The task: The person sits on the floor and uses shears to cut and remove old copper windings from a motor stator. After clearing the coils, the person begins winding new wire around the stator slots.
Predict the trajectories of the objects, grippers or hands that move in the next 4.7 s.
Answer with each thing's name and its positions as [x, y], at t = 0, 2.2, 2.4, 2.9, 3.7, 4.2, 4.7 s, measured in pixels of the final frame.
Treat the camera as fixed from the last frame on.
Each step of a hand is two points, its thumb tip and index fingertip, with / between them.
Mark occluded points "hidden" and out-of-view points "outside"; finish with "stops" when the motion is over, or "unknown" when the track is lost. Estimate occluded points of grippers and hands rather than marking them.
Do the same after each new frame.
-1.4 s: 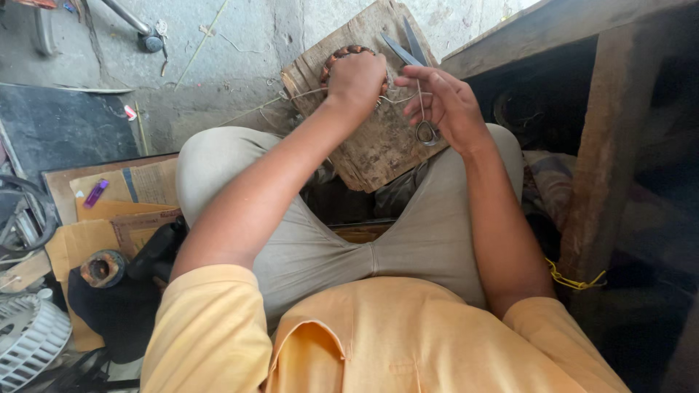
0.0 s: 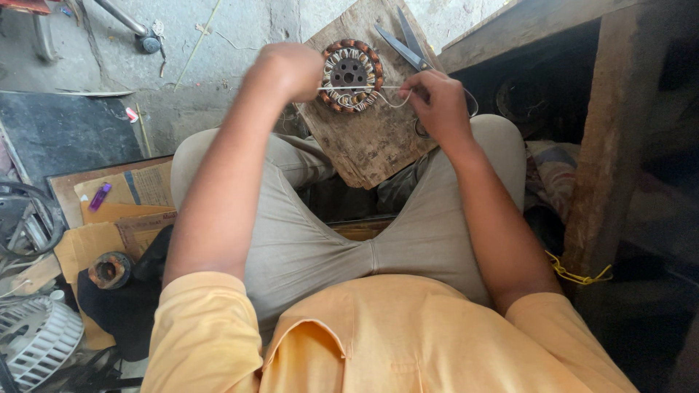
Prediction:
blue-rimmed stator with copper windings: [109, 270] [109, 270] [107, 255] [19, 208] [312, 123] [329, 138] [330, 148]
left hand: [301, 86]/[301, 90] [99, 192]/[82, 193] [121, 245]/[76, 255] outside [262, 98]/[320, 85] [283, 100]/[344, 103] [288, 103]/[351, 112]
right hand: [401, 91]/[406, 86] [448, 67]/[453, 60] [432, 81]/[430, 63] [398, 96]/[391, 90] [315, 172]/[351, 103] [323, 191]/[367, 151] [312, 185]/[360, 165]

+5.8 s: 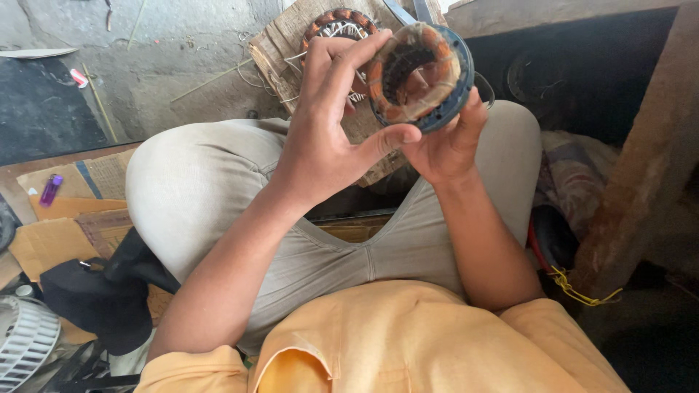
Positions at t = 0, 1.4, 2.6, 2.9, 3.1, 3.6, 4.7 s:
blue-rimmed stator with copper windings: [419, 77] [405, 106] [318, 54] [333, 63] [337, 66] [346, 69] [391, 131]
large metal shears: [413, 13] [413, 13] [452, 55] [477, 51] [474, 57] [500, 37] [521, 65]
left hand: [421, 133]/[381, 39] [427, 163]/[400, 74] [240, 21]/[311, 3] [270, 27]/[336, 15] [279, 31]/[344, 11] [288, 35]/[355, 18] [347, 110]/[408, 41]
right hand: [478, 94]/[425, 58] [441, 117]/[402, 85] [429, 93]/[472, 54] [472, 83]/[497, 58] [479, 87]/[495, 68] [497, 57]/[502, 23] [535, 101]/[545, 42]

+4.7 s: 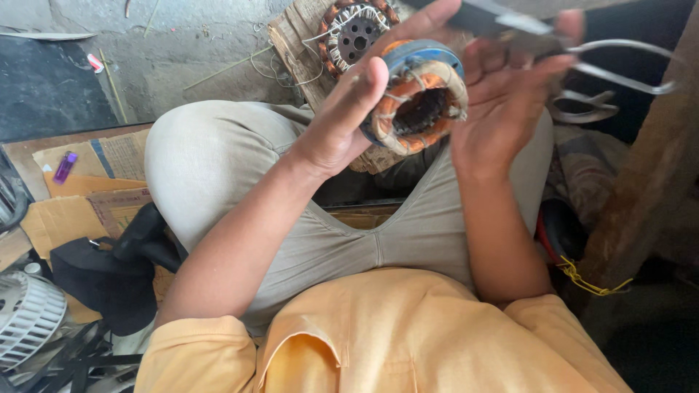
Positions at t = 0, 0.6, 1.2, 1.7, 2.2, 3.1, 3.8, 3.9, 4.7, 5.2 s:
blue-rimmed stator with copper windings: [415, 96] [370, 71] [379, 51] [370, 57] [372, 68] [375, 67] [384, 58] [388, 66] [380, 41] [374, 38]
large metal shears: [541, 46] [560, 103] [529, 57] [543, 106] [529, 95] [512, 149] [479, 164] [466, 160] [470, 167] [460, 166]
left hand: [373, 72]/[432, 16] [359, 137]/outside [362, 107]/outside [329, 115]/outside [319, 135]/outside [340, 137]/outside [358, 117]/outside [357, 121]/outside [355, 88]/outside [343, 80]/outside
right hand: [553, 83]/[564, 26] [572, 128]/[579, 62] [512, 65]/[513, 46] [455, 119]/[489, 76] [467, 104]/[480, 67] [464, 134]/[452, 112] [432, 133]/[432, 111] [427, 134]/[428, 109] stops

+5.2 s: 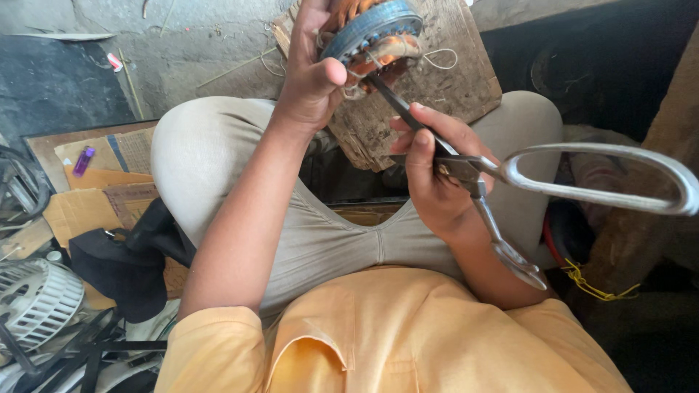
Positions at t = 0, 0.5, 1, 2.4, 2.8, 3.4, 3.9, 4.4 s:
blue-rimmed stator with copper windings: [374, 38] [387, 51] [386, 55] [387, 64] [383, 55] [400, 69] [391, 54] [359, 47]
large metal shears: [461, 167] [456, 161] [448, 158] [472, 190] [441, 194] [449, 177] [449, 173] [505, 87]
left hand: [341, 82]/outside [372, 104]/outside [362, 107]/outside [336, 94]/outside [325, 42]/outside [372, 77]/[390, 41] [353, 59]/[378, 7] [287, 14]/[371, 4]
right hand: [425, 132]/[425, 109] [421, 125]/[421, 102] [415, 125]/[419, 102] [428, 147]/[424, 122] [407, 148]/[404, 123] [414, 139]/[414, 113] [413, 134]/[414, 110] [491, 82]/[463, 87]

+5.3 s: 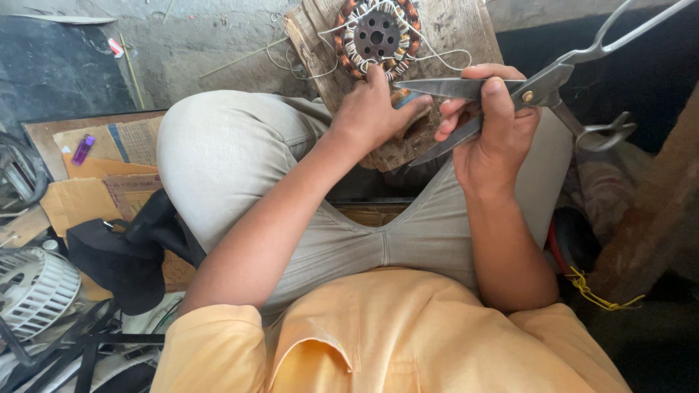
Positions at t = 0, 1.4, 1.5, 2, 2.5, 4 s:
blue-rimmed stator with copper windings: [408, 116] [387, 112] [387, 112] [387, 112] [387, 112] [428, 50]
large metal shears: [532, 94] [558, 107] [555, 108] [552, 110] [548, 93] [519, 174]
left hand: [424, 102]/[371, 75] [380, 15]/[414, 46] [400, 39]/[419, 50] [389, 23]/[408, 19] [375, 34]/outside [434, 67]/[413, 43]
right hand: [494, 80]/[470, 78] [530, 84]/[505, 72] [526, 85]/[502, 73] [525, 85]/[504, 71] [521, 69]/[501, 57] [478, 132]/[477, 119]

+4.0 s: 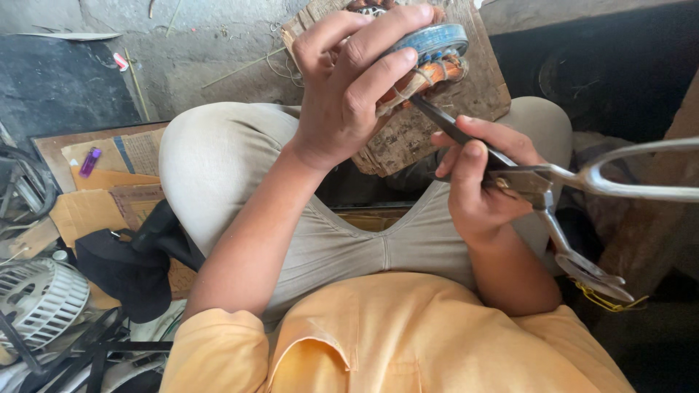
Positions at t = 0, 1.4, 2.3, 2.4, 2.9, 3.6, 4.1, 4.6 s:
large metal shears: [518, 180] [515, 163] [490, 178] [476, 168] [478, 165] [478, 168] [482, 172] [482, 153]
left hand: [428, 76]/[402, 55] [425, 83]/[397, 30] [432, 93]/[397, 30] [430, 97]/[397, 32] [434, 97]/[403, 36] [432, 97]/[397, 30] [429, 84]/[390, 20] [434, 87]/[403, 29]
right hand: [475, 139]/[474, 125] [471, 126]/[469, 106] [448, 129]/[448, 107] [443, 127]/[443, 108] [446, 124]/[447, 102] [443, 123]/[443, 103] [442, 122]/[442, 101] [448, 116]/[447, 98]

